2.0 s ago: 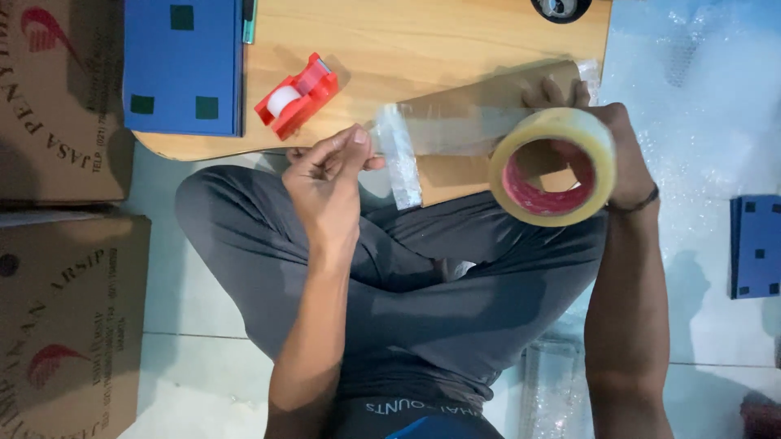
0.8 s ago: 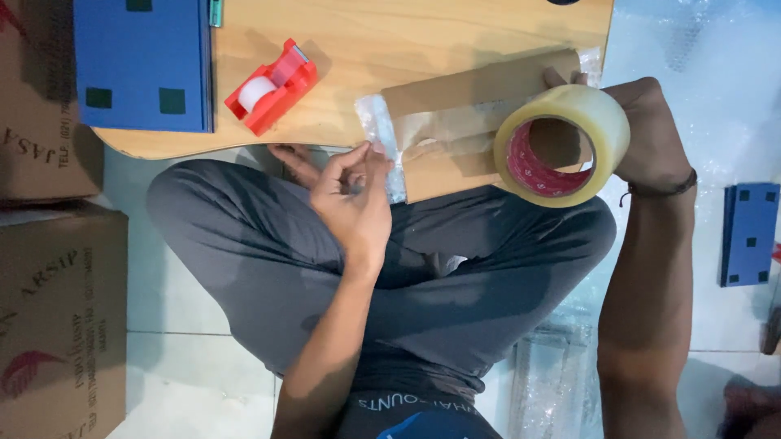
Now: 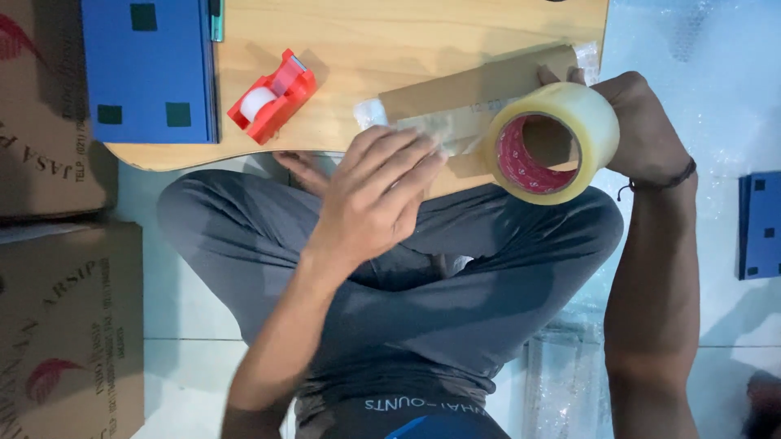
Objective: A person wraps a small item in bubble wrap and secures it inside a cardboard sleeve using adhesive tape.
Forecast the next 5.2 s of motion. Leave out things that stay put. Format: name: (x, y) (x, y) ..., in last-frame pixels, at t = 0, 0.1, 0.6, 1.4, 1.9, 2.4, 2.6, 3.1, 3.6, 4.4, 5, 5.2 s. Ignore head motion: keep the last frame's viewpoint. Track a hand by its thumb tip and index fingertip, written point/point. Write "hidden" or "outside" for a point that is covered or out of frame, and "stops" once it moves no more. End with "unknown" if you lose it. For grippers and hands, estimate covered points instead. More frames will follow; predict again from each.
clear packing tape roll: (550, 144) (551, 147) (546, 142) (529, 186) (616, 173) (665, 163) (656, 153) (617, 161) (613, 165) (620, 178) stops
cardboard sleeve with bubble-wrapped item: (476, 122) (476, 122) (474, 125) (470, 128) (475, 142) (470, 145) (469, 148) (469, 148) (477, 142) (499, 160) stops
left hand: (417, 176)/(433, 152) (421, 181)/(437, 150) (427, 177)/(436, 158) (413, 183)/(417, 163) (406, 189)/(418, 165) (407, 192)/(419, 167) (408, 194)/(417, 169) (403, 192)/(419, 168) (441, 178)/(463, 135) (529, 171)/(510, 157) (567, 130)/(546, 132) (557, 92)/(551, 113)
right hand: (557, 103)/(542, 115) (560, 100)/(545, 115) (562, 125)/(557, 114) (605, 221)/(572, 182) (631, 178)/(628, 148) (652, 139)/(672, 133) (634, 138)/(661, 128) (593, 137)/(620, 132) (587, 141)/(611, 137) (591, 148)/(614, 144) (597, 156)/(623, 148) (597, 153)/(623, 145)

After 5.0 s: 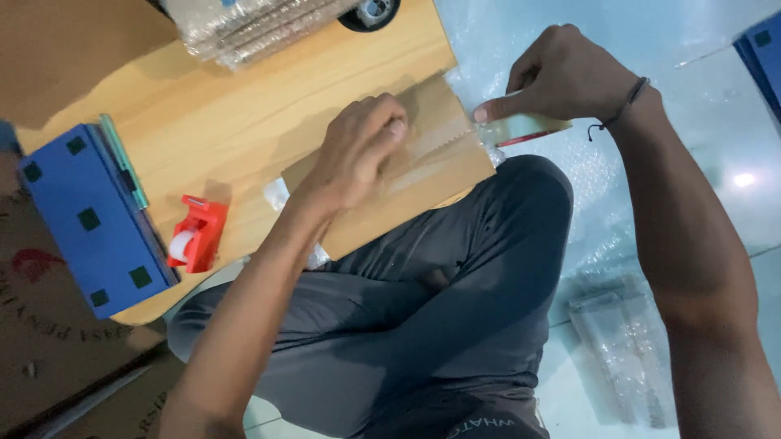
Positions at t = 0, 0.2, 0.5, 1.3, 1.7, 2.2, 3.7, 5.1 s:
clear packing tape roll: (527, 124) (526, 124) (523, 119) (525, 106) (519, 106) (512, 112) (507, 127) (527, 129)
cardboard sleeve with bubble-wrapped item: (388, 172) (388, 172) (388, 172) (388, 172) (375, 163) (373, 165) (371, 156) (381, 147)
left hand: (400, 129)/(399, 134) (376, 102)/(389, 118) (431, 117)/(414, 111) (357, 161)/(347, 155) (349, 195)/(340, 182) (344, 189)/(339, 177) (385, 188)/(387, 148) (427, 177)/(418, 134)
right hand: (486, 117)/(515, 94) (484, 115)/(514, 91) (485, 113)/(513, 90) (486, 99)/(519, 84) (488, 99)/(515, 84) (477, 104)/(500, 91) (465, 120)/(501, 117) (491, 120)/(519, 122)

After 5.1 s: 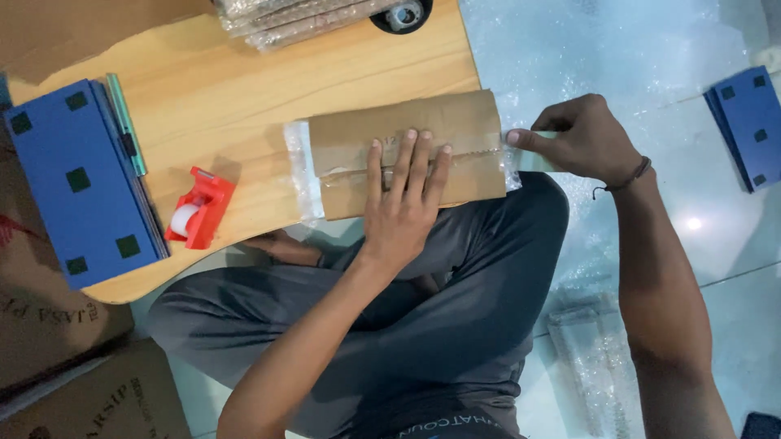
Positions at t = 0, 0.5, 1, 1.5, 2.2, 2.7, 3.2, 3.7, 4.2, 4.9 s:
clear packing tape roll: (545, 154) (553, 164) (554, 181) (538, 168) (502, 159) (435, 186) (416, 181) (394, 146) (349, 112) (328, 128)
cardboard sleeve with bubble-wrapped item: (404, 155) (408, 165) (407, 164) (393, 144) (372, 137) (351, 133) (337, 126) (292, 99) (240, 83) (230, 107)
teal utility knife: (126, 126) (126, 126) (126, 126) (126, 126) (126, 126) (126, 126) (126, 126) (126, 126) (126, 126) (202, 111)
left hand: (448, 188)/(449, 145) (425, 201)/(446, 161) (424, 188)/(433, 160) (397, 170)/(414, 139) (375, 178)/(357, 129) (353, 192)/(309, 137) (356, 192)/(302, 132) (322, 182)/(263, 105) (272, 192)/(200, 79) (208, 139)/(206, 128)
right hand: (514, 141)/(536, 146) (523, 151)/(547, 152) (528, 157)/(545, 170) (520, 144)/(527, 160) (479, 122)/(486, 139) (432, 135)/(434, 156) (412, 136)/(420, 163) (367, 87)/(386, 106) (294, 42)/(341, 63) (263, 78)/(314, 86)

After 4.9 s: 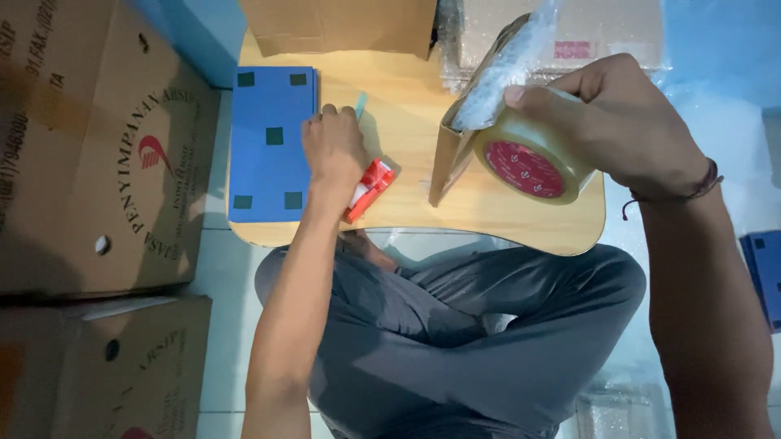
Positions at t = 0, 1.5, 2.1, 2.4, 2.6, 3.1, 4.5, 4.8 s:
clear packing tape roll: (535, 151) (529, 156) (531, 158) (520, 161) (526, 175) (565, 178) (569, 178) (572, 172)
cardboard sleeve with bubble-wrapped item: (482, 112) (474, 117) (470, 110) (453, 101) (399, 93) (394, 119) stops
teal utility knife: (358, 112) (479, 121) (476, 147) (444, 173) (318, 155) (274, 166) (282, 154) (271, 182)
left hand: (345, 135)/(346, 126) (434, 191)/(465, 130) (451, 224)/(469, 150) (433, 243)/(441, 179) (326, 198)/(339, 155) (274, 188)/(271, 162) (335, 165)/(311, 156) (357, 105)/(292, 72)
right hand: (518, 101)/(527, 120) (539, 108)/(543, 153) (537, 105)/(535, 150) (522, 118)/(518, 148) (523, 138)/(519, 166) (567, 165)/(570, 165) (528, 198)/(551, 185) (520, 199)/(549, 178)

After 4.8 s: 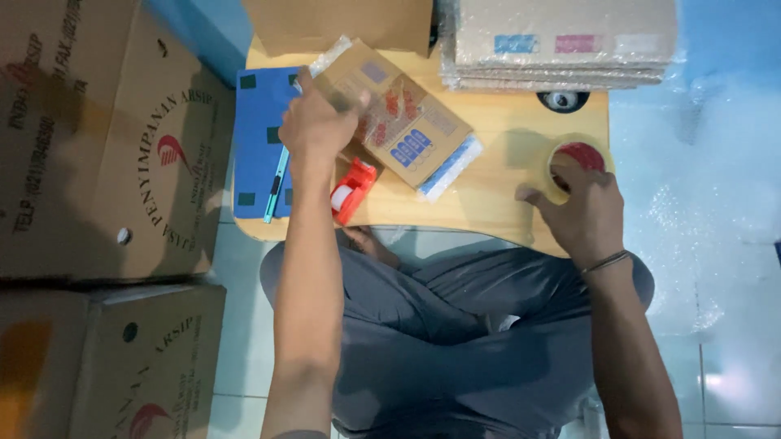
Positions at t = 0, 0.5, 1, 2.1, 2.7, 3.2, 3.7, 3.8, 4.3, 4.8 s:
cardboard sleeve with bubble-wrapped item: (390, 117) (392, 103) (526, 194) (569, 289) (497, 242) (490, 224) (492, 210) stops
red tape dispenser: (351, 191) (351, 191) (351, 191) (351, 191) (351, 191) (351, 191) (351, 191) (351, 191) (357, 200) (478, 203)
left hand: (359, 104)/(297, 74) (358, 86)/(327, 64) (461, 220)/(455, 183) (510, 265)/(528, 220) (491, 233)/(504, 224) (489, 229)/(499, 218) (473, 240)/(488, 206) (478, 251)/(483, 211) (368, 219)/(341, 181) (481, 224)/(473, 182)
right hand: (522, 195)/(553, 174) (542, 189)/(560, 183) (535, 223)/(645, 80) (604, 343)/(619, 363) (530, 324)/(564, 294) (492, 278)/(534, 237) (483, 258)/(501, 209) (475, 264)/(501, 207) (466, 260)/(497, 202) (496, 249)/(512, 205)

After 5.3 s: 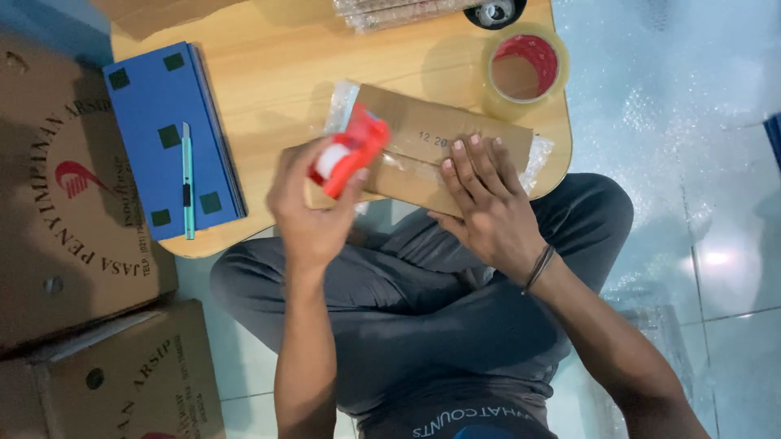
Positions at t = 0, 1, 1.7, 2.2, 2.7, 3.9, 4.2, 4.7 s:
clear packing tape roll: (524, 68) (538, 57) (585, 142) (372, 169) (266, 190) (264, 195) (270, 197) (268, 184)
cardboard sleeve with bubble-wrapped item: (437, 148) (437, 148) (437, 148) (437, 148) (437, 148) (437, 148) (421, 160) (429, 163)
red tape dispenser: (349, 151) (275, 121) stops
left hand: (362, 168)/(328, 136) (521, 109)/(536, 83) (511, 219)/(509, 183) (353, 242)/(349, 199) (268, 227)/(257, 206) (279, 229)/(265, 215) (285, 232)/(271, 220) (289, 222)/(273, 216)
right hand: (426, 210)/(438, 155) (438, 221)/(449, 169) (430, 217)/(441, 184) (423, 214)/(431, 175) (423, 215)/(429, 173) (477, 110)/(473, 90) (369, 103)/(377, 89) (353, 136)/(375, 88)

